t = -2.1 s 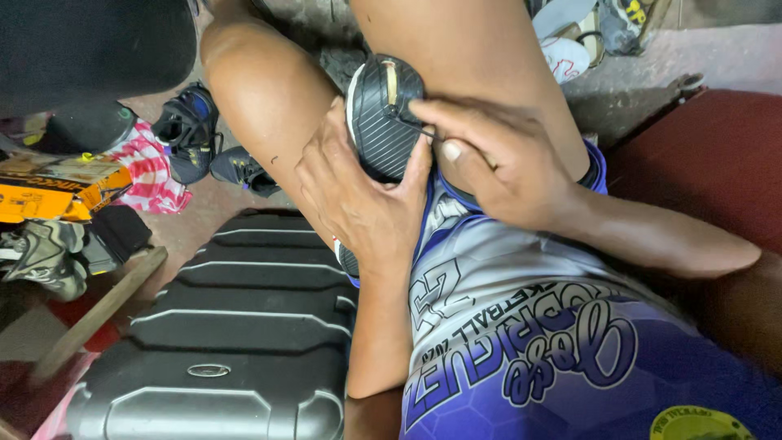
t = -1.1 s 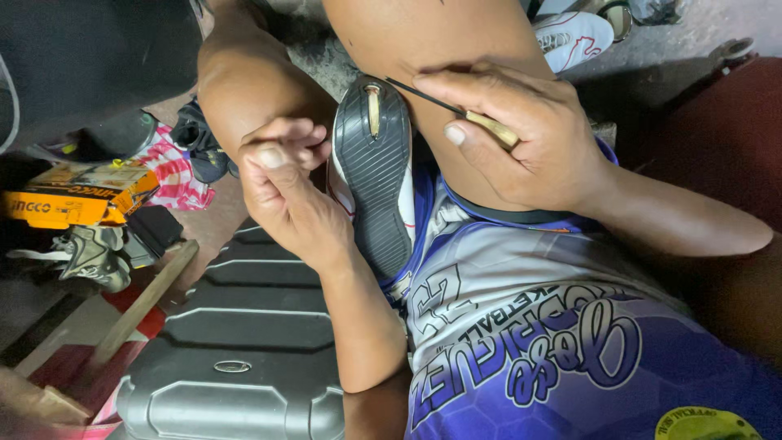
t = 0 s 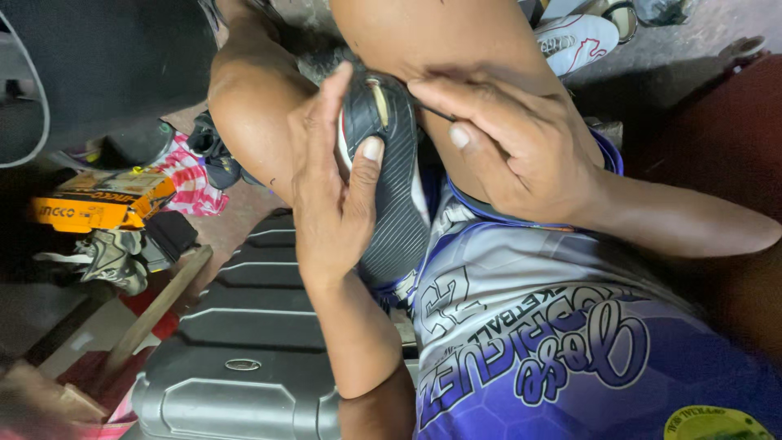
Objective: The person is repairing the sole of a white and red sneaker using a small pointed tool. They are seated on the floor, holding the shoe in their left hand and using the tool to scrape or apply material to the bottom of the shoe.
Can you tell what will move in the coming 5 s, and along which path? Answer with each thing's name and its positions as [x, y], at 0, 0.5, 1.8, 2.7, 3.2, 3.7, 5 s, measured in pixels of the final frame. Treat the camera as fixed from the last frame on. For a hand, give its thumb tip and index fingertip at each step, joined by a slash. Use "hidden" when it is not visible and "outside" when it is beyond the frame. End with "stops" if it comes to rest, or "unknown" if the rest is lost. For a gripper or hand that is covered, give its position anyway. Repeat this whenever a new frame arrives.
small pointed tool with wooden handle: [450, 119] [393, 140] [380, 146] [385, 140] [382, 143] [366, 138] [406, 152]
left hand: [370, 135]/[335, 78] [302, 159]/[304, 93] [364, 158]/[311, 96] [332, 155]/[312, 88] [346, 158]/[310, 93] [357, 159]/[314, 99] [345, 173]/[286, 108]
right hand: [460, 126]/[427, 85] [433, 159]/[387, 137] [421, 171]/[378, 146] [433, 163]/[389, 135] [432, 171]/[388, 147] [416, 172]/[369, 143] [441, 174]/[402, 150]

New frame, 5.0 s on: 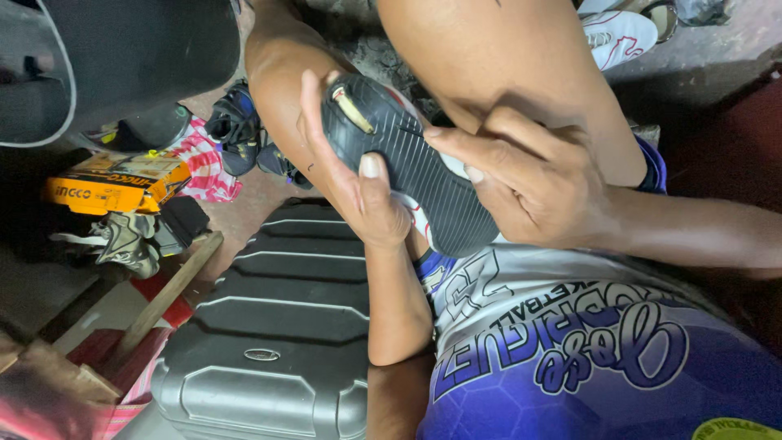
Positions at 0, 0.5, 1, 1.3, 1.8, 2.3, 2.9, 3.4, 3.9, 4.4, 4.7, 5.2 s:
white and red sneaker with black sole: [412, 165] [418, 159] [417, 154] [412, 148] [407, 132] [410, 163] [401, 178] [401, 164] [403, 151] [390, 124] [406, 164] [380, 175]
small pointed tool with wooden handle: [440, 138] [413, 136] [405, 133] [397, 123] [381, 109] [471, 105] [424, 142] [391, 142] [387, 131] [408, 109] [423, 92] [425, 151]
left hand: [377, 157]/[319, 90] [385, 141]/[342, 77] [383, 136]/[338, 78] [383, 140]/[336, 82] [375, 136]/[337, 78] [341, 154]/[325, 71] [354, 172]/[314, 89] [374, 160]/[312, 94] [372, 152]/[322, 97] [385, 143]/[334, 100] [358, 168]/[313, 102] [323, 193]/[298, 112]
right hand: [473, 163]/[437, 136] [459, 170]/[425, 136] [444, 173]/[413, 134] [441, 169]/[406, 128] [421, 164]/[386, 115] [489, 113]/[454, 84] [462, 157]/[425, 135] [441, 174]/[395, 144] [436, 182]/[397, 138] [412, 163]/[372, 108] [430, 120]/[403, 75] [417, 161]/[390, 112]

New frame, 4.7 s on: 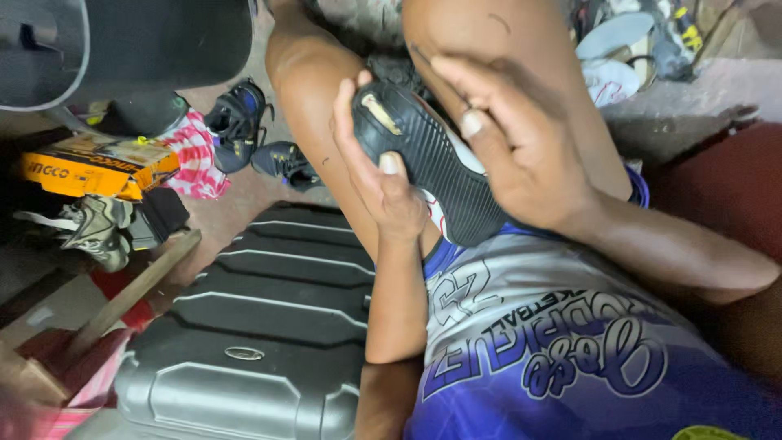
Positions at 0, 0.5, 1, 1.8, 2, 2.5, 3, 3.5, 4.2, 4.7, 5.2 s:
white and red sneaker with black sole: [428, 161] [403, 168] [394, 162] [389, 151] [396, 145] [409, 150] [413, 173] [408, 169] [399, 155] [400, 150] [406, 150]
small pointed tool with wooden handle: [455, 93] [453, 146] [396, 142] [380, 145] [382, 135] [368, 132] [495, 82] [447, 144] [393, 146] [392, 146] [388, 138]
left hand: [386, 159]/[342, 97] [353, 179]/[328, 105] [336, 164]/[316, 104] [354, 171]/[309, 113] [357, 165]/[315, 108] [371, 167]/[329, 116] [369, 199]/[331, 127] [366, 201]/[327, 129] [363, 174]/[326, 108] [363, 168]/[326, 111] [375, 169]/[339, 110]
right hand: [458, 119]/[439, 75] [443, 156]/[425, 108] [447, 179]/[407, 140] [428, 189]/[393, 146] [427, 187]/[393, 140] [405, 180]/[380, 128] [502, 103]/[476, 57] [460, 153]/[428, 123] [439, 185]/[401, 154] [439, 199]/[405, 149] [437, 194]/[402, 144]

